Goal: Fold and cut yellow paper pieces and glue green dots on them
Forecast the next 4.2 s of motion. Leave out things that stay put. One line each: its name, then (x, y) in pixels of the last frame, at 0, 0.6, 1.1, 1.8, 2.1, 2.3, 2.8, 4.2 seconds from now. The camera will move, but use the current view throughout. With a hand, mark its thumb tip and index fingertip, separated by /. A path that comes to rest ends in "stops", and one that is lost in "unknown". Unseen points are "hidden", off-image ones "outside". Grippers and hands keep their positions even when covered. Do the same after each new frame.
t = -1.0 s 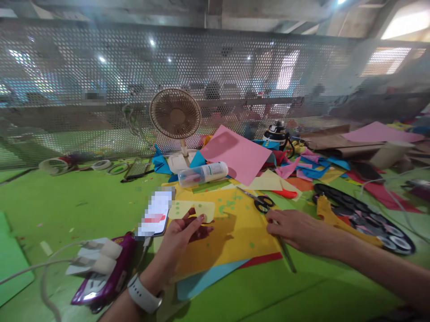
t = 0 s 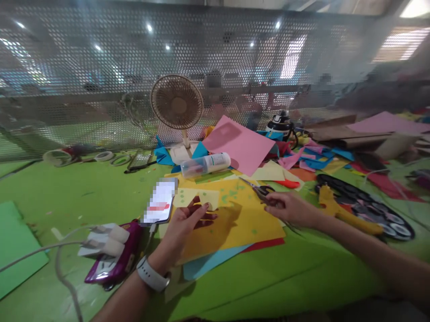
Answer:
metal tweezers: (270, 205) (276, 195) (274, 196) (258, 200) (257, 201) (258, 199) (261, 201) hidden
yellow hot glue gun: (341, 213) (341, 213) (341, 213) (341, 213) (341, 213) (341, 213) (341, 213) (259, 195)
left hand: (209, 207)/(212, 209) (207, 203)/(205, 201) (206, 203)/(203, 203) (210, 206)/(207, 205) (210, 206)/(206, 205) (209, 206)/(206, 205) (209, 206)/(206, 205) (213, 208)/(210, 212)
right hand: (267, 206)/(267, 207) (272, 200)/(272, 198) (262, 201)/(258, 202) (249, 203)/(243, 200) (249, 205)/(243, 203) (249, 204)/(243, 201) (253, 205)/(245, 199) (253, 211)/(248, 207)

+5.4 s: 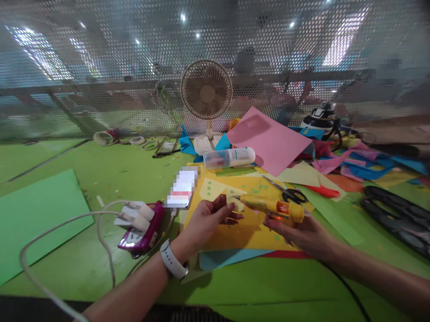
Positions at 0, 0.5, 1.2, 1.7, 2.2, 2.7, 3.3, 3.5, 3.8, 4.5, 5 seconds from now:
pale yellow paper cutout with green dots: (222, 192) (223, 192) (224, 193) (223, 192) (222, 192) (220, 189) (216, 186) (215, 185) (214, 184) (211, 182) (215, 185)
metal tweezers: hidden hidden hidden hidden hidden (303, 228) (303, 228) (303, 228) (310, 228) (309, 200) (294, 190)
yellow hot glue gun: (279, 210) (278, 210) (278, 211) (278, 211) (277, 212) (326, 202) (406, 231) (412, 234) stops
left hand: (238, 207)/(234, 210) (238, 207)/(235, 211) (239, 208)/(234, 214) (238, 208)/(235, 211) (237, 208)/(234, 214) (235, 203)/(235, 208) (230, 199)/(227, 197) (228, 198)/(226, 196) stops
right hand: (266, 225)/(261, 218) (265, 226)/(261, 220) (265, 227)/(258, 214) (265, 225)/(258, 215) (265, 227)/(258, 215) (330, 220)/(327, 207) (404, 240)/(408, 234) (329, 253)/(339, 252) (327, 244)/(328, 243) (333, 193)/(325, 191) (285, 189)/(282, 196)

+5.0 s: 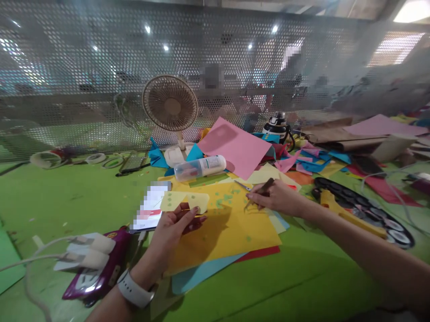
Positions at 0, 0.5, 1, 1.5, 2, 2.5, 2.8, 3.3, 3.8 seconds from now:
metal tweezers: (259, 193) (248, 202) (248, 204) (256, 208) (269, 173) (274, 165) (271, 165) (255, 197) (252, 206)
right hand: (249, 195)/(249, 201) (240, 204)/(234, 202) (238, 206)/(231, 202) (244, 211)/(236, 202) (258, 171)/(253, 165) (265, 164)/(260, 159) (264, 166)/(258, 159) (247, 197)/(242, 196) (244, 209)/(237, 205)

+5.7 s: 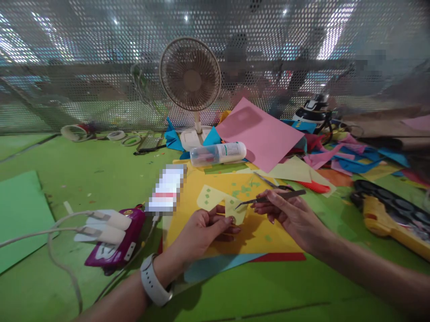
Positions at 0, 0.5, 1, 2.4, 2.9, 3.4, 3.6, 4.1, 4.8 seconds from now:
pale yellow paper cutout with green dots: (222, 200) (222, 200) (221, 200) (227, 204) (227, 212) stops
metal tweezers: (271, 199) (271, 198) (273, 201) (281, 206) (280, 215) (279, 219) stops
left hand: (236, 220)/(230, 217) (236, 220)/(230, 217) (236, 220)/(229, 216) (240, 228)/(234, 224) (242, 229)/(241, 226) (242, 229)/(241, 228) (242, 229)/(242, 225) (241, 230)/(240, 236) (241, 231)/(241, 223)
right hand: (269, 193)/(261, 196) (269, 194)/(261, 196) (270, 198)/(263, 197) (266, 205)/(258, 193) (256, 219)/(252, 203) (254, 222)/(251, 206) stops

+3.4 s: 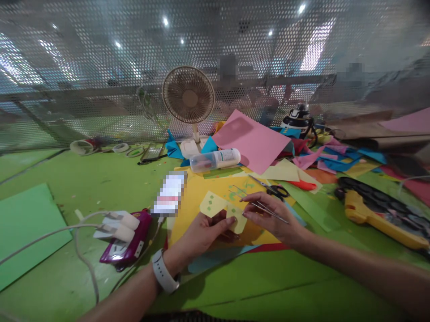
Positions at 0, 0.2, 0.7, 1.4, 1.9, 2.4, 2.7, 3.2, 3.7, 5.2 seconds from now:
pale yellow paper cutout with green dots: (224, 208) (224, 208) (224, 208) (223, 209) (223, 212) (219, 201) (216, 198) (212, 195) (209, 193) (216, 196)
metal tweezers: (265, 208) (265, 208) (265, 208) (265, 211) (265, 213) (268, 199) (272, 200) (266, 207) (266, 217) (266, 217)
yellow hot glue gun: (374, 219) (374, 219) (374, 219) (374, 219) (374, 219) (374, 219) (374, 219) (374, 219) (371, 212) (269, 204)
left hand: (237, 221)/(236, 222) (237, 222)/(237, 220) (236, 222)/(236, 228) (236, 223)/(236, 218) (238, 224)/(236, 213) (231, 218)/(227, 218) (227, 212)/(223, 213) (225, 210)/(220, 209) (222, 206)/(220, 205) (226, 212)/(226, 214)
right hand: (247, 215)/(244, 202) (248, 214)/(245, 202) (248, 214)/(245, 202) (247, 216)/(244, 204) (247, 218)/(244, 206) (259, 206)/(250, 192) (270, 205)/(260, 204) (267, 208)/(255, 209) (357, 208)/(347, 192) (261, 223)/(266, 227)

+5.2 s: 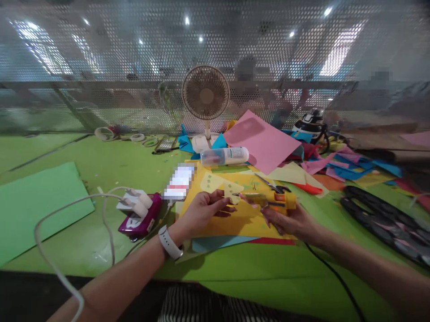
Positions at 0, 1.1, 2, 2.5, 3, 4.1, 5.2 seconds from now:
pale yellow paper cutout with green dots: (222, 186) (221, 187) (222, 186) (213, 180) (207, 174) (209, 177) (211, 180)
metal tweezers: (268, 210) (268, 210) (268, 210) (268, 210) (268, 210) (266, 193) (262, 191)
yellow hot glue gun: (272, 200) (271, 203) (270, 206) (335, 207) (392, 224) (390, 227) (390, 227)
left hand: (231, 201)/(230, 203) (231, 202)/(232, 205) (231, 203)/(234, 209) (225, 194)/(225, 194) (218, 187)/(217, 184) (220, 189)/(218, 187) (221, 191)/(218, 190)
right hand: (262, 213)/(266, 219) (260, 217)/(258, 217) (260, 219)/(256, 217) (335, 217)/(332, 203) (376, 226)/(383, 212) (263, 192)/(261, 192) (254, 194)/(248, 191)

